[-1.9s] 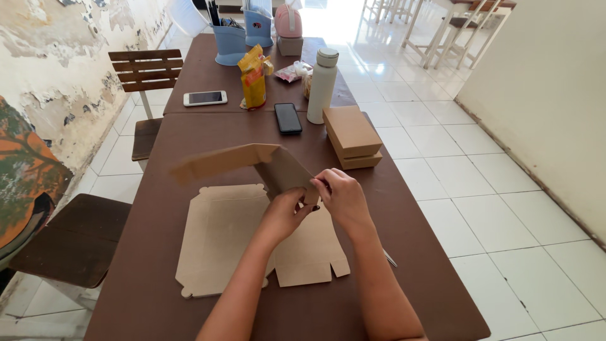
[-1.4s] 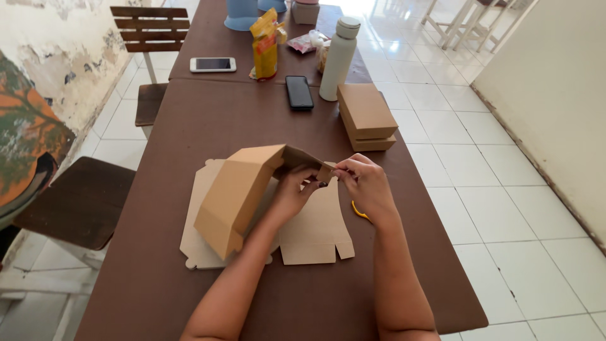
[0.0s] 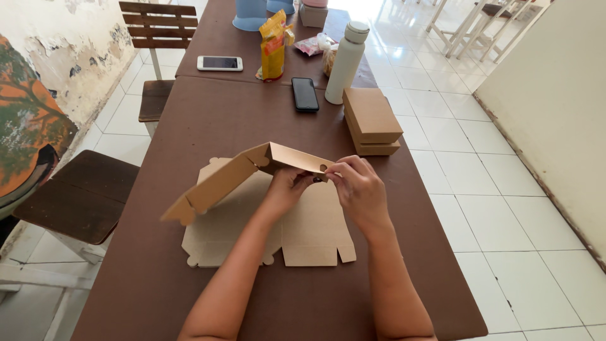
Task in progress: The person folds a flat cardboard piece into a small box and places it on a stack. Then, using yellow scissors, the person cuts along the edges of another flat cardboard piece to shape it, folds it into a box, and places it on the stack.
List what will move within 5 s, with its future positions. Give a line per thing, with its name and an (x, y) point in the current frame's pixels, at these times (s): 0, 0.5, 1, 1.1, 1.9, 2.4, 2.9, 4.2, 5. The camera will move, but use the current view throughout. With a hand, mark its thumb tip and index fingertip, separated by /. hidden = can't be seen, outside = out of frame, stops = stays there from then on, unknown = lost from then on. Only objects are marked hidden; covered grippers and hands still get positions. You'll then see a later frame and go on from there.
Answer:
partly folded brown cardboard box: (251, 168) (248, 168) (270, 172) (282, 171) (292, 182) (303, 184) (305, 169) (305, 174) (262, 221)
left hand: (313, 179)/(317, 173) (317, 179)/(316, 170) (308, 217)/(305, 205) (314, 227)/(315, 213) (304, 166)/(302, 159) (315, 181)/(315, 167) (310, 175)/(311, 166) (310, 180)/(315, 171) (298, 204)/(296, 197)
right hand: (331, 174)/(332, 172) (325, 179)/(327, 173) (327, 173)/(338, 146) (317, 178)/(335, 147) (328, 188)/(324, 175) (329, 193)/(333, 189) (328, 177)/(338, 178) (331, 181)/(326, 173) (325, 180)/(326, 161)

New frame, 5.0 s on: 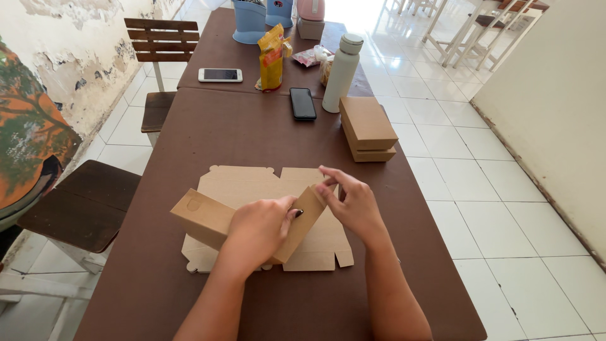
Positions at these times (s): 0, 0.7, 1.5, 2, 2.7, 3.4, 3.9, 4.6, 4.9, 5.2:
partly folded brown cardboard box: (260, 227) (239, 233) (232, 230) (233, 228) (252, 217) (333, 176) (287, 193) (284, 193) (263, 169) (257, 175)
left hand: (294, 210)/(293, 204) (274, 205)/(270, 209) (274, 208)/(271, 213) (275, 206)/(273, 210) (298, 223)/(299, 187) (330, 227)/(345, 218) (285, 173)/(294, 176) (306, 175)/(311, 177) (282, 164)/(287, 162) (286, 173)/(290, 171)
right hand: (321, 186)/(322, 168) (299, 209)/(291, 201) (301, 213)/(294, 213) (299, 221)/(288, 210) (329, 191)/(332, 158) (414, 158)/(413, 151) (367, 184)/(356, 182) (350, 178)/(353, 178) (338, 175)/(340, 172) (318, 207)/(314, 184)

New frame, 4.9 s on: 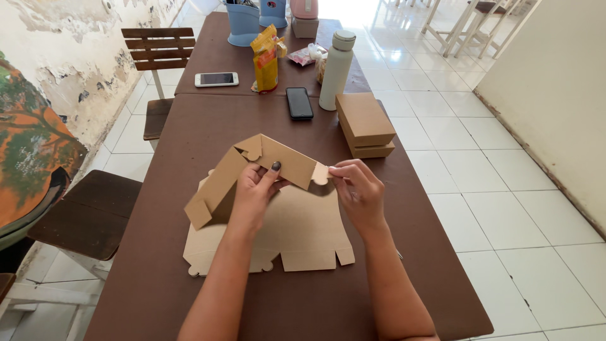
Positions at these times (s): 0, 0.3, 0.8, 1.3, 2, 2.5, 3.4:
partly folded brown cardboard box: (256, 170) (251, 177) (264, 171) (267, 173) (261, 169) (276, 188) (284, 195)
left hand: (275, 164)/(280, 161) (281, 172)/(285, 170) (297, 179)/(297, 174) (298, 179)/(298, 175) (295, 179)/(297, 175) (280, 194)/(289, 183) (301, 194)/(304, 193)
right hand: (330, 172)/(332, 168) (313, 204)/(307, 182) (310, 181)/(317, 178) (312, 179)/(320, 178) (307, 179)/(307, 175) (306, 188)/(307, 159) (317, 191)/(313, 182)

